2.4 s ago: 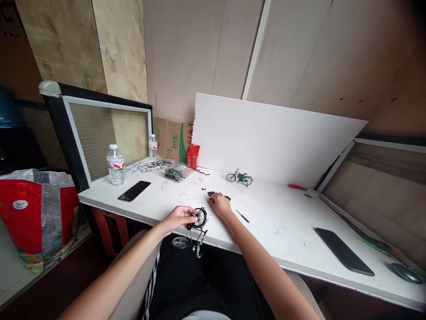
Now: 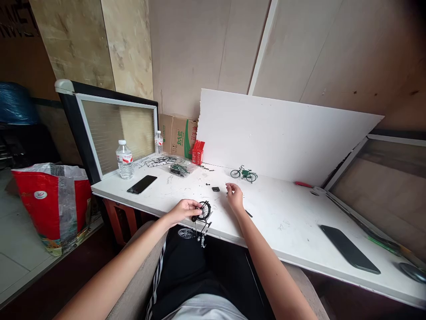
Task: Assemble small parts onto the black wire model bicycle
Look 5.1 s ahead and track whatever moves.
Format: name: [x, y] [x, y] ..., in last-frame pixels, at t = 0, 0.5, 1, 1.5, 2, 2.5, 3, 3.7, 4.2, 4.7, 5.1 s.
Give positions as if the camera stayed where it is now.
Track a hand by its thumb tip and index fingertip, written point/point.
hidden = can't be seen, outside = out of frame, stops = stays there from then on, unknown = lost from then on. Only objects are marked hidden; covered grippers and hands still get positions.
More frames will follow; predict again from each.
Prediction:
black wire model bicycle: [198, 223] [200, 217] [205, 206] [206, 213] [205, 212] [205, 213] [206, 212] [206, 213] stops
left hand: [202, 212]/[202, 207] [204, 206]/[202, 202] [209, 194]/[208, 192] [210, 199]/[209, 196] [210, 195]/[210, 197] [211, 196]/[210, 198] [211, 196]/[210, 198] [213, 198]/[211, 198] [213, 198]/[212, 199] stops
right hand: [228, 184]/[226, 185] [224, 189]/[221, 190] [227, 194]/[225, 193] [218, 200]/[217, 199] [217, 202]/[216, 200] [218, 201]/[218, 197] [213, 204]/[218, 194] [215, 203]/[218, 195] [217, 202]/[216, 202] [219, 199]/[220, 198] [217, 200]/[219, 199]

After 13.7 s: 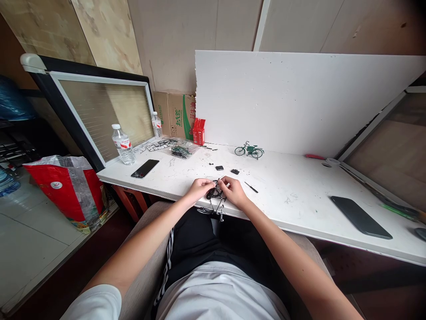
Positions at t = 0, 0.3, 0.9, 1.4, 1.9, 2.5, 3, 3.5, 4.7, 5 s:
small black screwdriver: [252, 187] [252, 187] [252, 187] [252, 187] [252, 187] [252, 187] [251, 186] [251, 185] [228, 184] [228, 185]
right hand: [219, 180]/[219, 187] [218, 180]/[219, 187] [219, 181]/[220, 187] [218, 181]/[221, 189] [218, 181]/[221, 189] [224, 176]/[225, 185] [242, 177]/[242, 176] [252, 189]/[254, 188] [221, 186]/[223, 182] [220, 186]/[225, 188]

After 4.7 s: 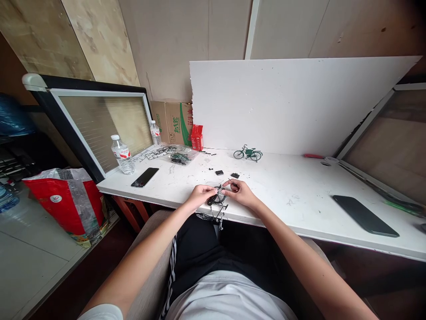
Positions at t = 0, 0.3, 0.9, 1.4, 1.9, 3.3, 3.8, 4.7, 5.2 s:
right hand: [222, 191]/[224, 187] [221, 192]/[225, 193] [221, 191]/[229, 196] [223, 189]/[225, 196] stops

